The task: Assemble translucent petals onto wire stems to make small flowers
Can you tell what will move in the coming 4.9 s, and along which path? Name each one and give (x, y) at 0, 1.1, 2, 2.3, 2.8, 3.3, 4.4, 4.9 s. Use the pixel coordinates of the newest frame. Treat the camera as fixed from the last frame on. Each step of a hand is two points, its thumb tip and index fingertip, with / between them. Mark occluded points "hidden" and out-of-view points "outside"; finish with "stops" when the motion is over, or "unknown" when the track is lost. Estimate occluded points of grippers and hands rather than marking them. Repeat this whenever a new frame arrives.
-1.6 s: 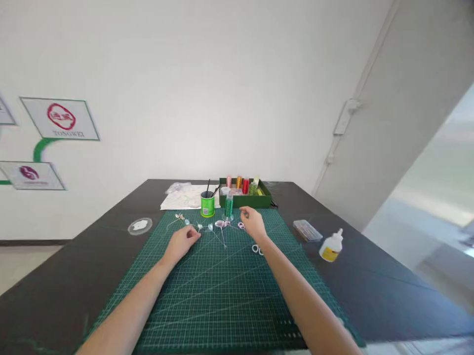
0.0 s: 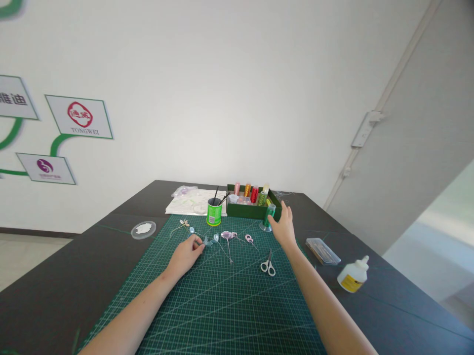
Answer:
pale blue petal flower on wire stem: (207, 241) (199, 236) (230, 254) (231, 257) (231, 248) (224, 239) stops
white glue bottle with yellow label: (353, 276) (353, 276) (353, 276) (353, 276) (353, 276) (353, 276) (338, 261) (335, 264)
left hand: (203, 245)/(202, 246) (201, 236)/(199, 243) (228, 264)/(230, 266) (223, 277)/(223, 266) (230, 245)/(231, 247) (224, 241)/(223, 242) stops
right hand: (269, 215)/(281, 203) (260, 244)/(255, 245) (228, 258)/(227, 258) (227, 262)/(227, 264) (238, 257)/(233, 253) (324, 272)/(319, 271) (328, 270)/(333, 268) (344, 281)/(342, 277)

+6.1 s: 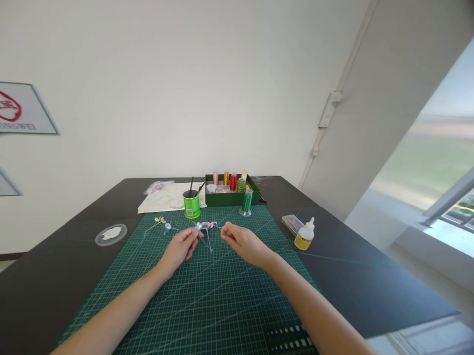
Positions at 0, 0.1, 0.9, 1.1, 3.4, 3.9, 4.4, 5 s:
pale blue petal flower on wire stem: (199, 227) (196, 229) (207, 253) (207, 251) (200, 246) (200, 245) (199, 243) (205, 250)
left hand: (202, 232)/(203, 238) (199, 234)/(199, 242) (203, 258)/(203, 271) (204, 254)/(198, 269) (206, 256)/(203, 263) (206, 256)/(203, 264) (206, 255)/(203, 262) (200, 254)/(204, 264)
right hand: (224, 236)/(223, 241) (214, 238)/(213, 242) (209, 262)/(207, 267) (211, 261)/(207, 265) unknown

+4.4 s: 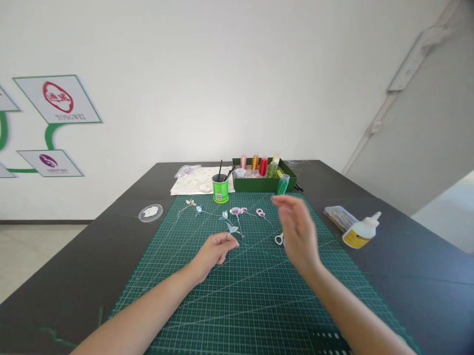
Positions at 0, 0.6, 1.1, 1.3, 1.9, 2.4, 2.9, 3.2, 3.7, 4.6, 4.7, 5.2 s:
pale blue petal flower on wire stem: (233, 229) (239, 236) (245, 243) (244, 242) (245, 242) (244, 242) (249, 254) (252, 258) (247, 243) (238, 237) (240, 239) (249, 255)
left hand: (240, 241)/(236, 248) (234, 240)/(238, 250) (233, 243)/(240, 257) (241, 245)/(239, 258) (240, 244)/(239, 257) (243, 246)/(238, 256) (244, 254)/(242, 263) (245, 258)/(245, 266) (240, 245)/(240, 252) (233, 239)/(233, 246) (234, 242)/(234, 249) (240, 254)/(242, 261)
right hand: (266, 216)/(259, 212) (246, 244)/(244, 250) (245, 250)/(244, 254) (246, 248)/(247, 255) (247, 247)/(248, 254) (247, 248)/(245, 251) (252, 241)/(249, 244) (250, 238)/(251, 243) (248, 239)/(249, 244) (242, 251)/(242, 256) (243, 250)/(243, 256) (250, 235)/(244, 238)

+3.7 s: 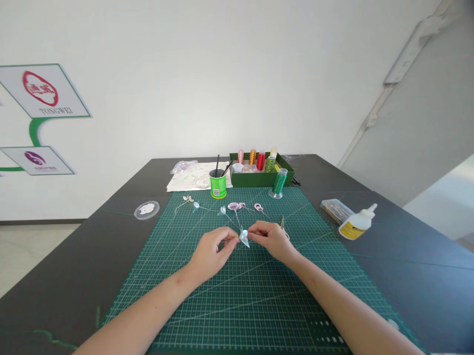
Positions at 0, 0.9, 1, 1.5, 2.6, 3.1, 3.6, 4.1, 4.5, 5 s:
pale blue petal flower on wire stem: (244, 238) (236, 232) (237, 234) (247, 249) (245, 238) (236, 227) (235, 225) (239, 227) stops
left hand: (237, 239)/(238, 246) (230, 234)/(231, 241) (232, 236)/(232, 244) (238, 249)/(240, 255) (238, 239)/(241, 244) (234, 229)/(234, 234) (232, 227)/(233, 232) (236, 230)/(238, 236) (238, 231)/(235, 242) (241, 233)/(237, 247)
right hand: (246, 234)/(247, 239) (240, 246)/(240, 251) (241, 244)/(241, 250) (248, 229)/(242, 233) (243, 235)/(240, 240) (243, 230)/(243, 239) (249, 235)/(240, 224) (237, 233)/(236, 231) (238, 232)/(237, 233) (238, 233)/(239, 237)

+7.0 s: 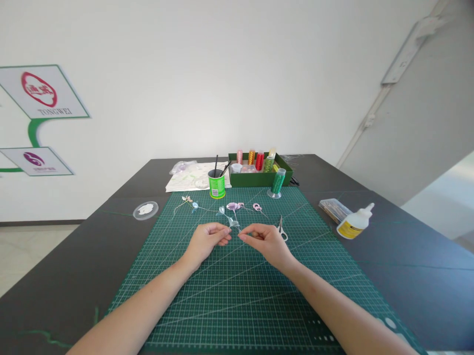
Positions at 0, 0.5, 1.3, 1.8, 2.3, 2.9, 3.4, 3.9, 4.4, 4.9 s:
pale blue petal flower on wire stem: (233, 224) (244, 245) (251, 257) (250, 251) (238, 232) (230, 224) (231, 225) (230, 223) (228, 223) (233, 227)
left hand: (232, 230)/(231, 232) (238, 248)/(240, 254) (241, 256)/(245, 258) (239, 253)/(242, 256) (237, 241)/(232, 242) (234, 232)/(230, 235) (234, 233)/(230, 236) (233, 231)/(229, 235) (232, 231)/(228, 236) (236, 237)/(233, 240)
right hand: (239, 236)/(238, 240) (244, 233)/(242, 237) (245, 226)/(241, 227) (246, 225)/(241, 225) (246, 231)/(240, 231) (246, 227)/(245, 232) (239, 239)/(230, 224) (241, 234)/(240, 240) (244, 230)/(246, 237) (246, 227)/(248, 235)

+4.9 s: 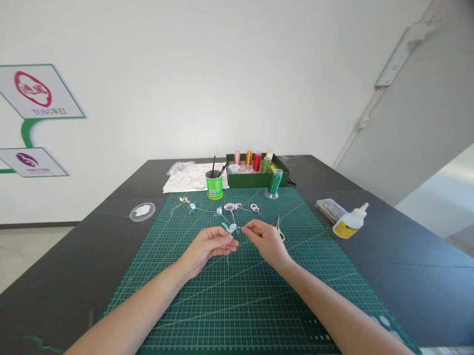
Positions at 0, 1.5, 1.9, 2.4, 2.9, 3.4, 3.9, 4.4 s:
pale blue petal flower on wire stem: (230, 228) (232, 233) (240, 248) (247, 254) (246, 252) (245, 248) (239, 235) (234, 228)
left hand: (233, 238)/(230, 240) (225, 237)/(225, 241) (231, 246)/(232, 253) (239, 256)/(239, 260) (240, 253)/(240, 255) (240, 251)/(238, 253) (237, 242)/(230, 243) (232, 235)/(228, 237)
right hand: (243, 228)/(245, 236) (231, 257)/(235, 261) (238, 242)/(234, 245) (242, 227)/(237, 228) (240, 230)/(237, 232) (239, 232)/(236, 235) (236, 237)/(235, 240) (247, 225)/(248, 218)

